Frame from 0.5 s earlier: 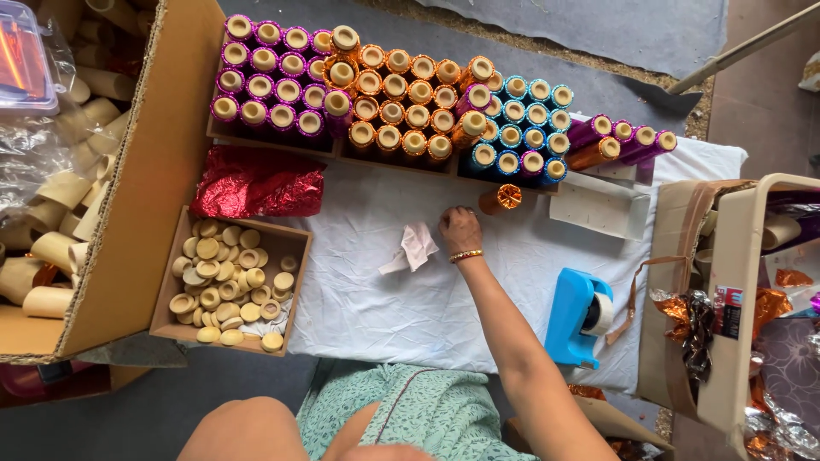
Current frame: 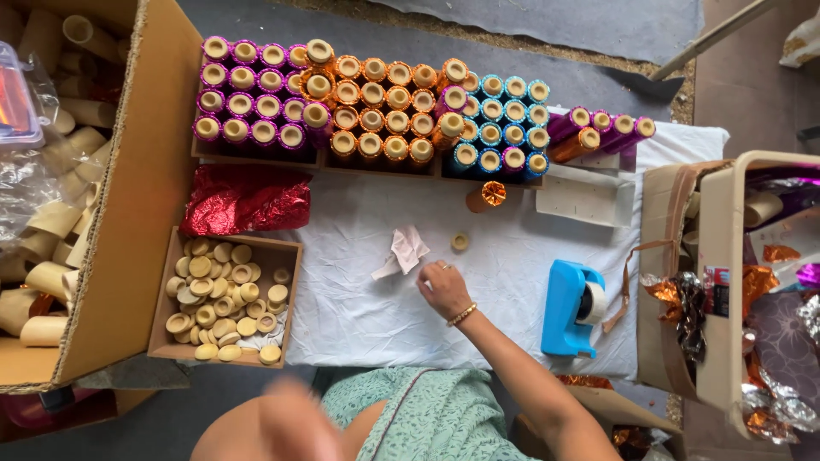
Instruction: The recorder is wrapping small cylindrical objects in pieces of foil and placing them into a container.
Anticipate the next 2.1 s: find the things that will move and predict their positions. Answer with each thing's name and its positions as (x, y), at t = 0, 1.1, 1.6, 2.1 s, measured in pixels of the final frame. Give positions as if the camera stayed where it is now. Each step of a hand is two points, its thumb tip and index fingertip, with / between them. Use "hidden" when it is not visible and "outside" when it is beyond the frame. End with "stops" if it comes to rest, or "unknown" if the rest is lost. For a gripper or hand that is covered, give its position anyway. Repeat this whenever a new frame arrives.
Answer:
white cloth rag: (405, 250) (424, 242) (428, 236) (436, 245)
left hand: (388, 451)/(419, 430) (420, 220)/(437, 227) (420, 219)/(440, 218) (430, 242)/(436, 230)
right hand: (422, 277)/(429, 277) (424, 253)/(425, 247) (424, 269)/(422, 265) (454, 240)/(454, 229)

